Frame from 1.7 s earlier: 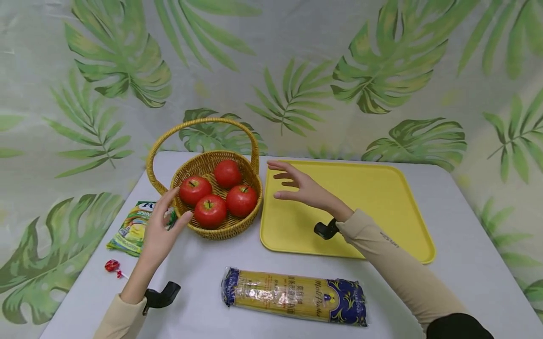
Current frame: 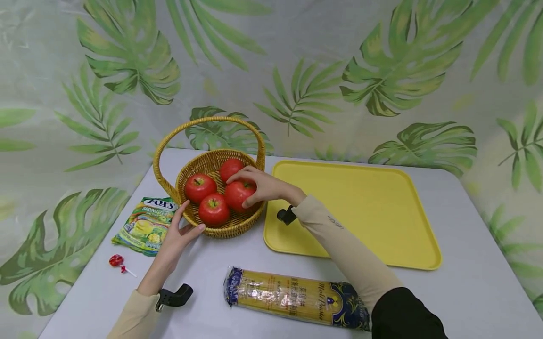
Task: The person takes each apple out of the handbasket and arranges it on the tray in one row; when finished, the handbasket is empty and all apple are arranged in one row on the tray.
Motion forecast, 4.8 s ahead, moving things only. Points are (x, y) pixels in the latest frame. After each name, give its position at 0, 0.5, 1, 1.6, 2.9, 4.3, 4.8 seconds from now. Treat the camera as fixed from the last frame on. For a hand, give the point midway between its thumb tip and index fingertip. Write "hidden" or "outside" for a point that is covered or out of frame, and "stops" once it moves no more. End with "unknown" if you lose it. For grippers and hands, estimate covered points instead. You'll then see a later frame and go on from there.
red apple: (239, 196) (243, 191) (284, 179) (298, 188) (290, 196) stops
right hand: (239, 194) (243, 188) (284, 176) (296, 186) (284, 174) (215, 206) (217, 201)

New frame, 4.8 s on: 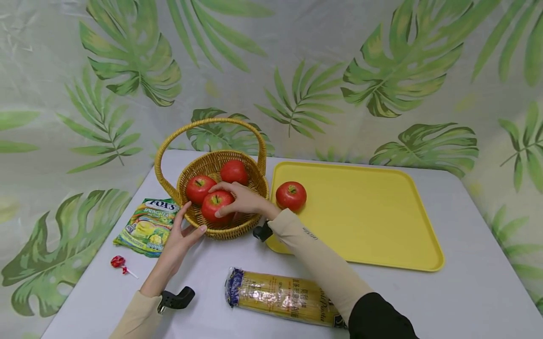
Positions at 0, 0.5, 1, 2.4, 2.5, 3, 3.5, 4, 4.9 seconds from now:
red apple: (218, 207) (236, 193) (281, 179) (326, 201) stops
right hand: (218, 202) (237, 187) (283, 174) (328, 196) (329, 196) (323, 184) (267, 178) (238, 170) (229, 170)

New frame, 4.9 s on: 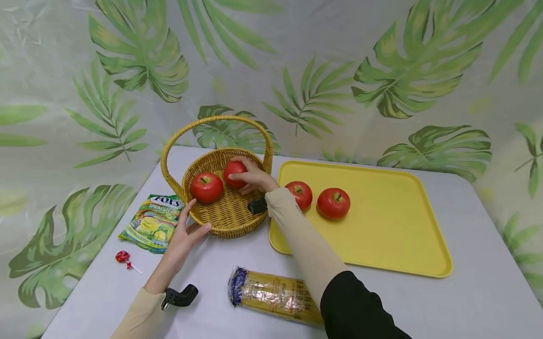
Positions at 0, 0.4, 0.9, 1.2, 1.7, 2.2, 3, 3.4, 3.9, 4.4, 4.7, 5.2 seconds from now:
red apple: (237, 174) (239, 184) (238, 189) (238, 189) (241, 186) (278, 184) (362, 188) (378, 204) (375, 209) stops
right hand: (235, 168) (234, 182) (238, 183) (236, 185) (241, 182) (278, 180) (362, 182) (378, 198) (377, 203) (379, 194) (357, 190) (293, 193)

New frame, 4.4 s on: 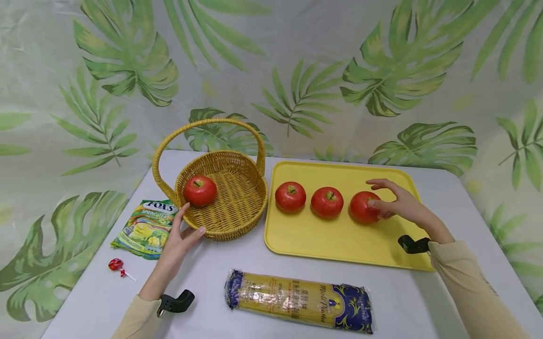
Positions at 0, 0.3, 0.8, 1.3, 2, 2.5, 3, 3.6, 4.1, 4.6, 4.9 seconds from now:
red apple: (200, 191) (200, 191) (200, 191) (200, 191) (199, 191) (199, 191) (200, 191) (205, 190) (223, 181) (276, 182) (317, 181)
right hand: (370, 192) (349, 189) (286, 193) (236, 191) (210, 182) (204, 184) (204, 186) (208, 183) (228, 172) (282, 174) (322, 174)

